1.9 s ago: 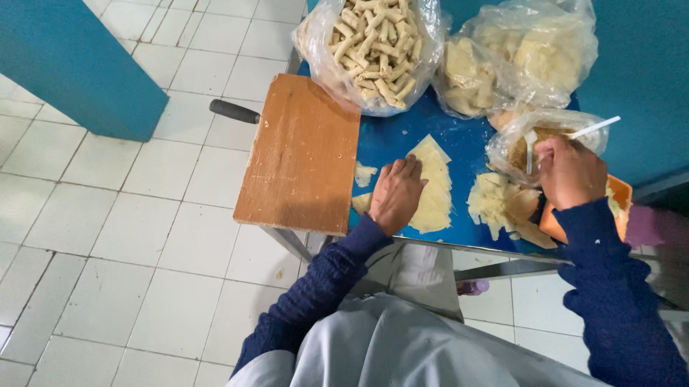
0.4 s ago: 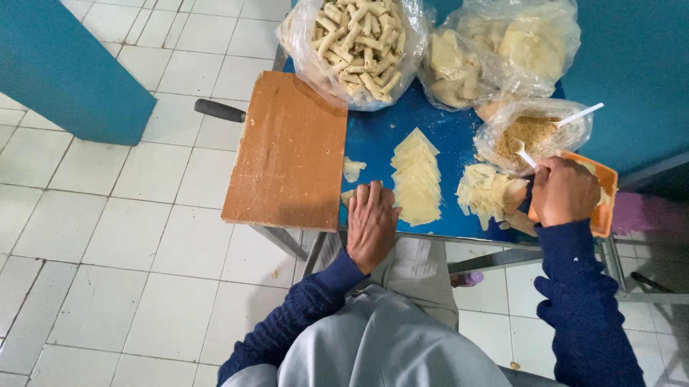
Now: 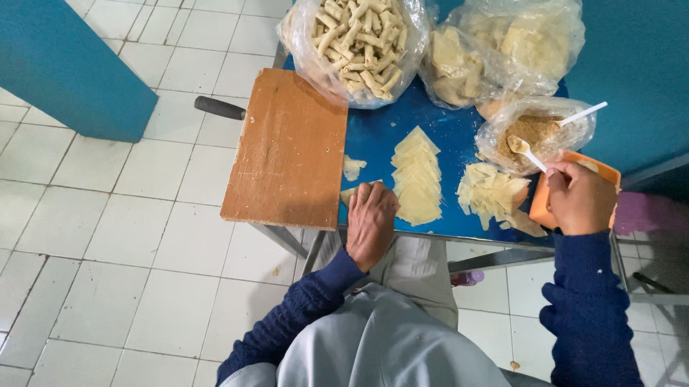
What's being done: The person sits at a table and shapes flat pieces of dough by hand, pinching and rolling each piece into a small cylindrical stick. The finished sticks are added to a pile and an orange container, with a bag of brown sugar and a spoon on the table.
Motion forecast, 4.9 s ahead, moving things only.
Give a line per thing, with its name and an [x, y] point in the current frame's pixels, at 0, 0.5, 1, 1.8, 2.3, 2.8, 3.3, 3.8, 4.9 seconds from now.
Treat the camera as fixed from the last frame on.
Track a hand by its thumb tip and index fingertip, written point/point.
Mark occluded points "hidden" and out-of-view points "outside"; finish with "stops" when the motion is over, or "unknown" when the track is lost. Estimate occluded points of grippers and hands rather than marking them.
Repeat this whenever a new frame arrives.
small white plastic spoon: [529, 154] [446, 207] [434, 213] [529, 139] stops
left hand: [392, 209]/[393, 204] [402, 213]/[399, 196] [402, 213]/[397, 205] [398, 217]/[402, 206] [410, 212]/[412, 200] [417, 229]/[416, 204] [411, 214]/[413, 208] [408, 212]/[414, 207] [406, 202]/[410, 201]
right hand: [551, 170]/[550, 173] [477, 224]/[472, 213] [474, 231]/[459, 218] [469, 201]/[467, 191] [441, 215]/[448, 213] [439, 215]/[435, 208] [432, 203]/[433, 201] [436, 215]/[427, 200] [426, 207]/[425, 199]

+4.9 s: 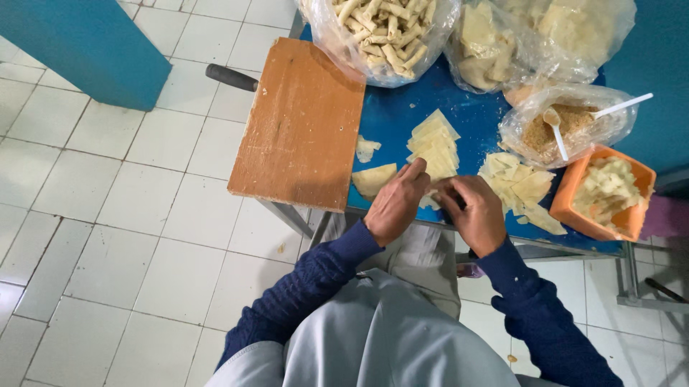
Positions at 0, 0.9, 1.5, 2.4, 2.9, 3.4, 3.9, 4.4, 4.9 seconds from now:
small white plastic spoon: [557, 131] [557, 131] [556, 132] [555, 134] [554, 134] [468, 194] [452, 199] [590, 127] [544, 128]
thin pale dough wrapper: [433, 193] [431, 166] hidden hidden hidden hidden hidden hidden hidden
left hand: [418, 189]/[422, 188] [431, 224]/[432, 193] [431, 225]/[443, 195] [415, 199]/[408, 184] [411, 194]/[407, 184] [411, 195]/[414, 181] [416, 190]/[419, 173] [411, 197]/[416, 181] [408, 198]/[419, 179]
right hand: [438, 196]/[438, 188] [455, 174]/[435, 145] outside [565, 146]/[564, 145] [560, 151]/[564, 146] [490, 218]/[483, 203] [485, 223]/[467, 200] [592, 167]/[596, 161] [452, 201]/[457, 199]

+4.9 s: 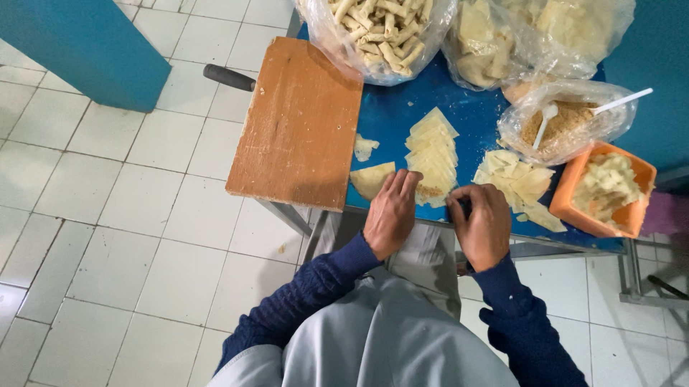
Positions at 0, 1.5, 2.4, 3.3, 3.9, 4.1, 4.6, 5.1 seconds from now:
small white plastic spoon: [543, 125] [543, 125] [543, 125] [543, 125] [544, 127] [544, 126] [569, 126] [558, 142]
thin pale dough wrapper: [434, 185] [429, 185] [430, 180] [436, 132] hidden hidden hidden hidden
left hand: [407, 197]/[418, 178] [419, 192]/[418, 190] [413, 189]/[419, 179] [434, 220]/[438, 188] [433, 217]/[437, 189] [432, 217]/[436, 189] [429, 218]/[434, 191] [423, 219]/[431, 193]
right hand: [451, 199]/[457, 197] [436, 194]/[435, 186] [443, 193]/[438, 180] [444, 126]/[443, 92] [546, 133]/[555, 136] [536, 140]/[548, 127] [581, 146]/[585, 141] [565, 171]/[570, 164]

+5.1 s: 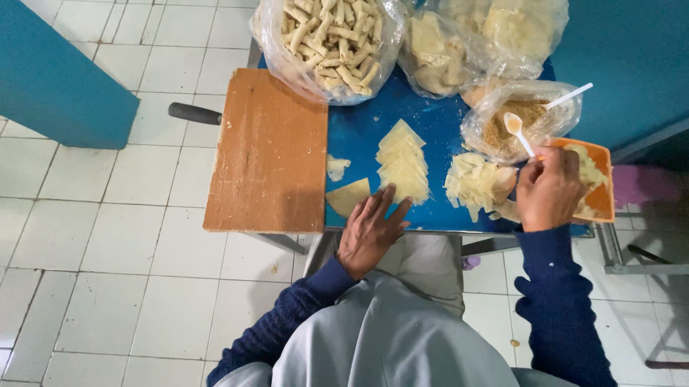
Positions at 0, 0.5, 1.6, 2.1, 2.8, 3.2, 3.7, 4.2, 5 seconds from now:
small white plastic spoon: [521, 137] [509, 139] [431, 192] [427, 195] [519, 132] [504, 132] stops
left hand: [405, 225]/[410, 199] [405, 227]/[410, 200] [392, 193]/[382, 183] [393, 196]/[386, 184] [385, 195]/[385, 186] [391, 199]/[394, 186] [392, 197]/[399, 181] [399, 187]/[403, 174] [398, 183]/[403, 180]
right hand: [532, 162]/[536, 155] [515, 154]/[517, 146] [457, 210]/[449, 197] [469, 217]/[452, 201] [515, 160]/[522, 150] [430, 197]/[437, 194] [431, 194]/[438, 197] [428, 193]/[425, 188] [417, 179]/[418, 176]

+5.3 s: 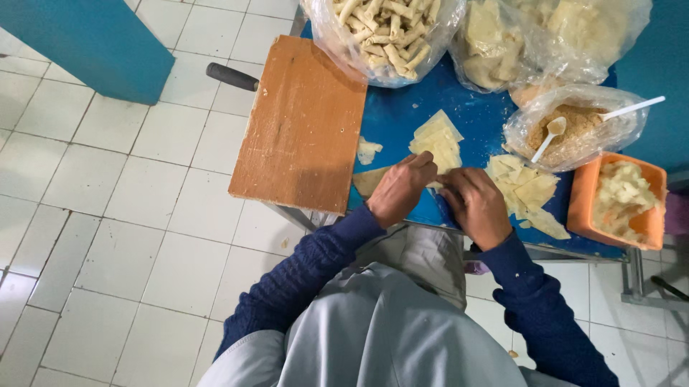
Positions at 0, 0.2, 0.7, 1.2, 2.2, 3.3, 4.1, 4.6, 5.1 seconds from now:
thin pale dough wrapper: [436, 180] [433, 180] [435, 177] [434, 180] [433, 178] [435, 174] [438, 157] hidden hidden
left hand: [421, 181]/[427, 178] [421, 186]/[429, 180] [425, 176]/[426, 179] [416, 175]/[426, 173] [410, 189]/[423, 180] [412, 193]/[426, 179] [422, 206]/[432, 190] [443, 224]/[436, 184] [418, 181]/[410, 171]
right hand: [446, 190]/[441, 178] [443, 183]/[442, 176] [442, 184]/[441, 178] [438, 183]/[442, 176] [441, 179]/[442, 175] [440, 178]/[441, 174] [457, 161]/[438, 127] [492, 58]/[495, 20] [541, 145]/[556, 143]

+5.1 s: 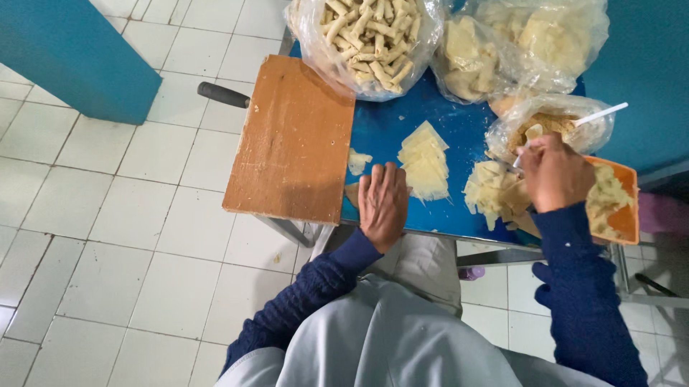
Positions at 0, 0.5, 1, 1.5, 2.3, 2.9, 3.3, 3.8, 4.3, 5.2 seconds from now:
small white plastic spoon: [526, 144] [537, 156] [543, 153] [444, 186] [538, 152] [532, 149] stops
left hand: [407, 189]/[400, 180] [406, 189]/[399, 177] [409, 187]/[404, 181] [400, 177]/[403, 174] [413, 179]/[414, 167] [417, 200]/[419, 176] [421, 202]/[422, 180] [413, 181]/[418, 178] [413, 192]/[420, 181] [427, 183]/[421, 179]
right hand: [521, 151]/[535, 149] [540, 170]/[541, 162] [556, 170]/[552, 155] [466, 200]/[456, 185] [553, 182]/[550, 169] [446, 196]/[452, 190] [437, 196]/[434, 188] [436, 177]/[438, 174] [440, 185]/[431, 175] [438, 186]/[439, 176]

